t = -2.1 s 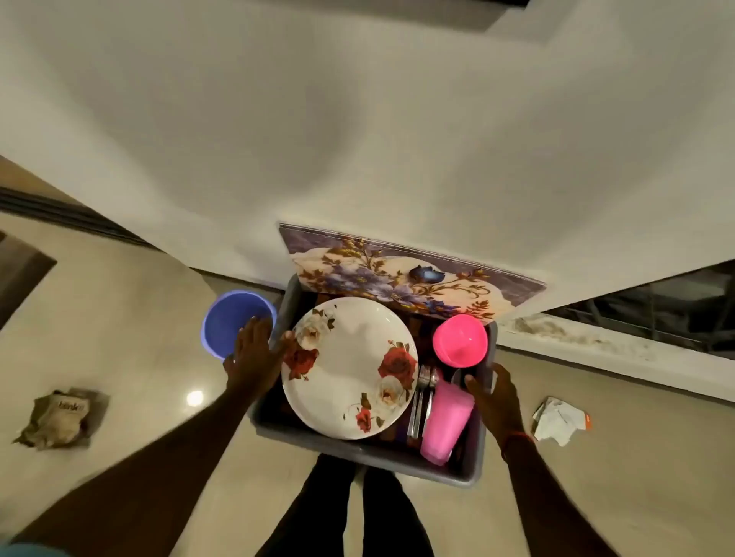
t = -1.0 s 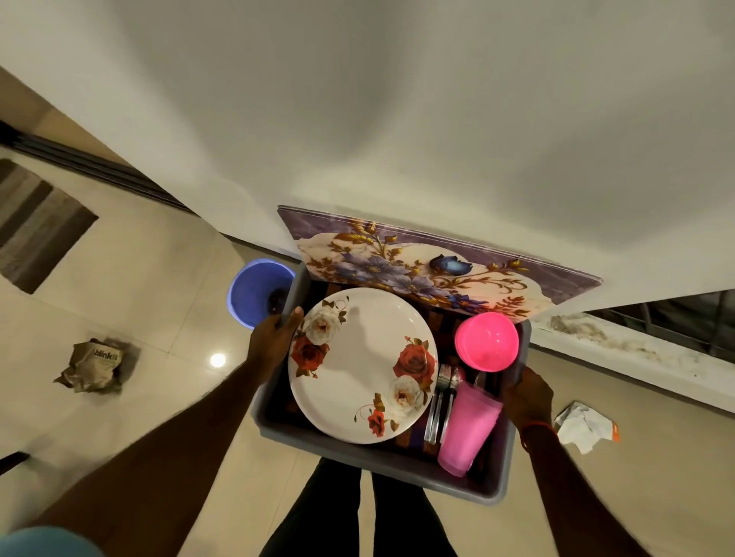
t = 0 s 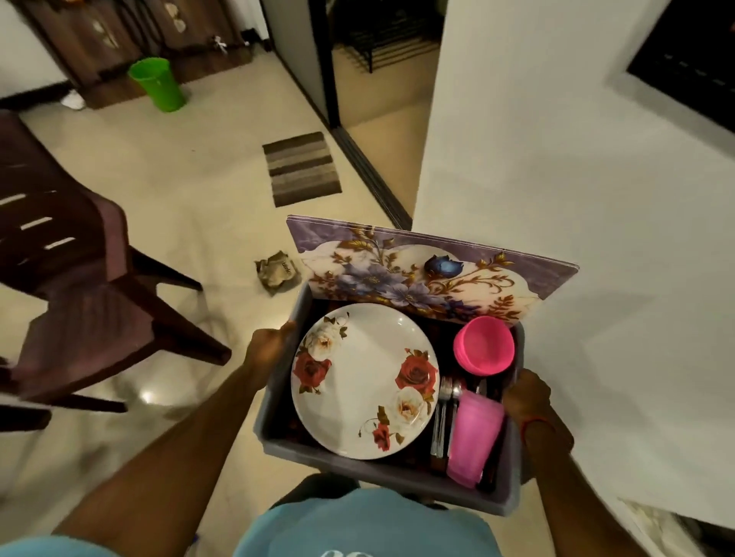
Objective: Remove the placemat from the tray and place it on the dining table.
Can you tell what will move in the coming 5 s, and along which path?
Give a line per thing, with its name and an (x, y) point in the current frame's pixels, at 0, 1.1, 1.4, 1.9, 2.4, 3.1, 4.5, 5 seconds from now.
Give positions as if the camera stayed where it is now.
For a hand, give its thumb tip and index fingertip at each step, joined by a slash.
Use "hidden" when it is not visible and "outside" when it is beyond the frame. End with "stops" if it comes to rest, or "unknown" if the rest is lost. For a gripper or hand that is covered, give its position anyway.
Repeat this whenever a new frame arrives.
gray plastic tray with dishes: (393, 396) (235, 360) (214, 339) (155, 324) (84, 338) (65, 338) (105, 323) (106, 319)
floral placemat stack: (423, 273) (143, 269) (99, 261) outside outside outside outside outside
left hand: (294, 320)/(293, 348) (59, 397)/(75, 408) (13, 383)/(68, 403) outside/(15, 422) outside outside (21, 381)/(52, 389) outside
right hand: (507, 387)/(514, 386) (270, 269)/(291, 269) (230, 239)/(247, 242) (149, 225)/(163, 223) (54, 238)/(69, 236) (9, 255)/(16, 254) (50, 267)/(49, 268) outside

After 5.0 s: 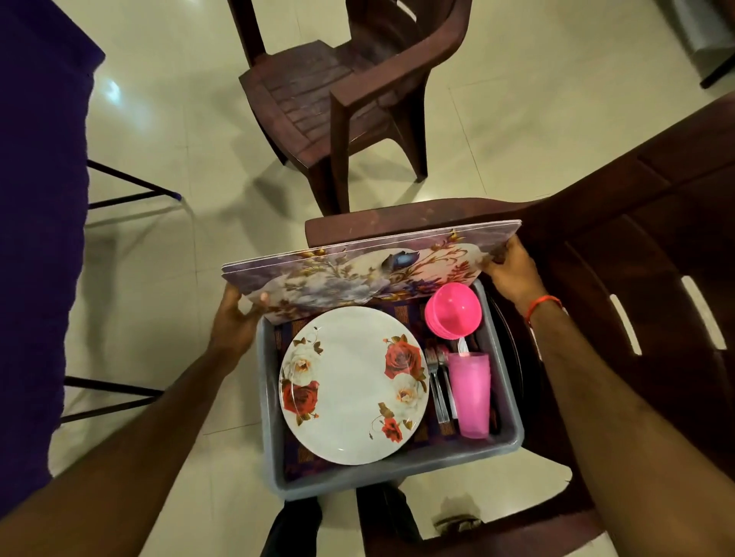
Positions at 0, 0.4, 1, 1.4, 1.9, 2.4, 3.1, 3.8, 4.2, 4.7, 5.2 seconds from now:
floral placemat stack: (373, 273) (374, 273) (285, 290) (154, 381) outside outside outside outside outside outside outside
left hand: (270, 293)/(258, 278) (256, 286)/(258, 281) (71, 303)/(87, 286) outside outside outside outside outside outside outside outside
right hand: (476, 263)/(488, 242) (504, 259)/(498, 245) (465, 191)/(472, 157) (323, 277)/(326, 278) (23, 429)/(76, 387) outside outside outside outside outside outside

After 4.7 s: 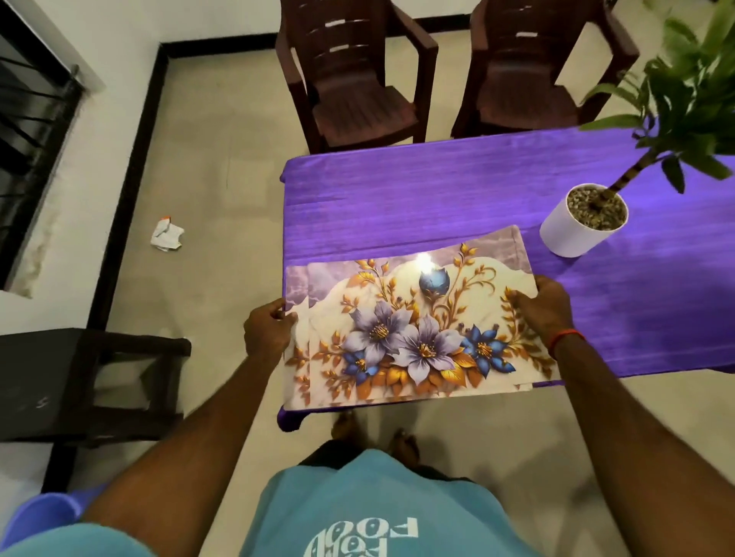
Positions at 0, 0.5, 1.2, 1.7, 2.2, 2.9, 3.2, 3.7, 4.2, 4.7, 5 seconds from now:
floral placemat stack: (423, 324) (417, 315) (418, 322) (417, 322) (419, 322) (413, 307) (374, 308) (280, 324) (198, 319) (178, 253) (170, 211)
left hand: (295, 316)/(287, 303) (294, 319)/(287, 303) (293, 325)/(285, 306) (294, 326)/(284, 322) (292, 331)/(284, 328) (289, 310)/(274, 308) (248, 298)/(256, 305) (145, 320)/(164, 324) (73, 323)/(90, 323) (55, 244)/(81, 257) (55, 196)/(76, 207)
right hand: (509, 294)/(518, 287) (507, 283)/(517, 275) (506, 290)/(516, 282) (504, 291)/(513, 283) (502, 293)/(512, 286) (497, 263)/(501, 246) (466, 260)/(465, 243) (368, 275)/(373, 264) (290, 269)/(294, 257) (263, 212)/(268, 205) (253, 174)/(256, 167)

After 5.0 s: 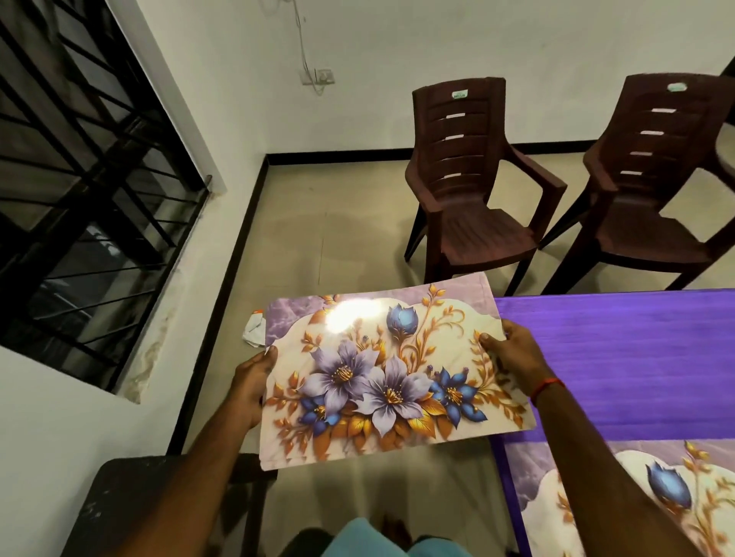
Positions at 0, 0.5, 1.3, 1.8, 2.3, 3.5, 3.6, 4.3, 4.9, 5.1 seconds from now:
floral placemat stack: (390, 370) (374, 299) (423, 233) (459, 231) (488, 227) (557, 303) (564, 309) (608, 329) (609, 341) (616, 345)
left hand: (278, 347)/(287, 355) (287, 260)/(296, 267) (366, 194)/(369, 201) (423, 176)/(423, 189) (481, 171)/(479, 183) (610, 249)/(598, 262) (621, 257)/(609, 271) (724, 320)/(719, 323) (720, 342)/(734, 353) (729, 346)/outside
right hand: (481, 336)/(482, 328) (459, 287)/(463, 287) (494, 236)/(503, 239) (527, 254)/(535, 267) (542, 268)/(549, 282) (561, 371)/(560, 393) (559, 374)/(559, 397) (545, 354)/(536, 363) (544, 351)/(531, 359) (550, 354)/(537, 362)

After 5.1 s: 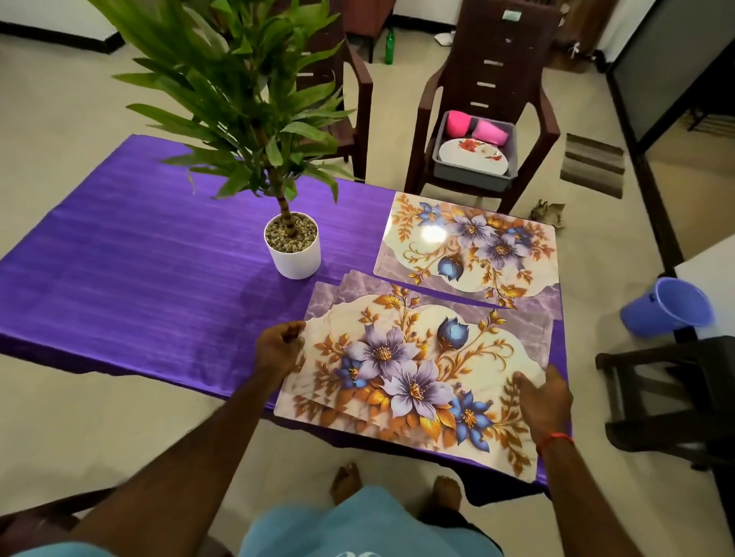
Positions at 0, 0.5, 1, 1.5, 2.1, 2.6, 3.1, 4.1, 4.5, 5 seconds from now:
floral placemat stack: (423, 370) (423, 366) (418, 359) (418, 363) (416, 360) (420, 366) (434, 362) (279, 383) (177, 382) (124, 343)
left hand: (298, 340)/(300, 327) (302, 337)/(306, 314) (303, 337)/(307, 317) (304, 335)/(304, 323) (305, 338)/(304, 329) (305, 339)/(306, 329) (312, 328)/(310, 326) (125, 383)/(130, 412) (20, 384)/(22, 406) outside
right hand: (518, 374)/(531, 371) (517, 373)/(527, 372) (516, 370)/(527, 366) (516, 380)/(525, 376) (515, 373)/(524, 369) (515, 379)/(525, 377) (533, 363)/(538, 352) (356, 319)/(363, 308) (266, 312)/(268, 304) (215, 287)/(217, 280)

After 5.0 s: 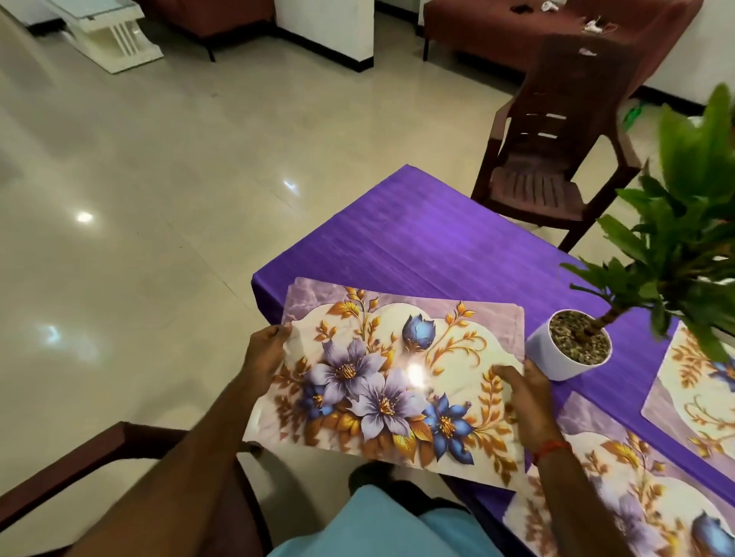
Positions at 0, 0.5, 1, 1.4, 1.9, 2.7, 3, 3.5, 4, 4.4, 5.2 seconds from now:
floral placemat stack: (393, 379) (362, 320) (359, 308) (364, 307) (365, 306) (363, 307) (356, 300) (319, 262) (263, 214) (241, 192) (283, 126)
left hand: (290, 326)/(295, 336) (274, 275)/(275, 286) (303, 252)/(299, 249) (315, 240)/(313, 237) (316, 241)/(311, 236) (316, 240)/(310, 230) (310, 231)/(303, 228) (267, 207)/(265, 213) (220, 167)/(223, 171) (200, 154)/(201, 158) (252, 88)/(254, 94)
right hand: (496, 367)/(499, 360) (448, 323)/(452, 316) (436, 326)/(443, 327) (434, 339)/(449, 341) (433, 339)/(450, 349) (434, 339)/(448, 348) (436, 325)/(445, 321) (397, 265)/(404, 269) (330, 212)/(340, 219) (309, 190)/(315, 194) (334, 128)/(345, 136)

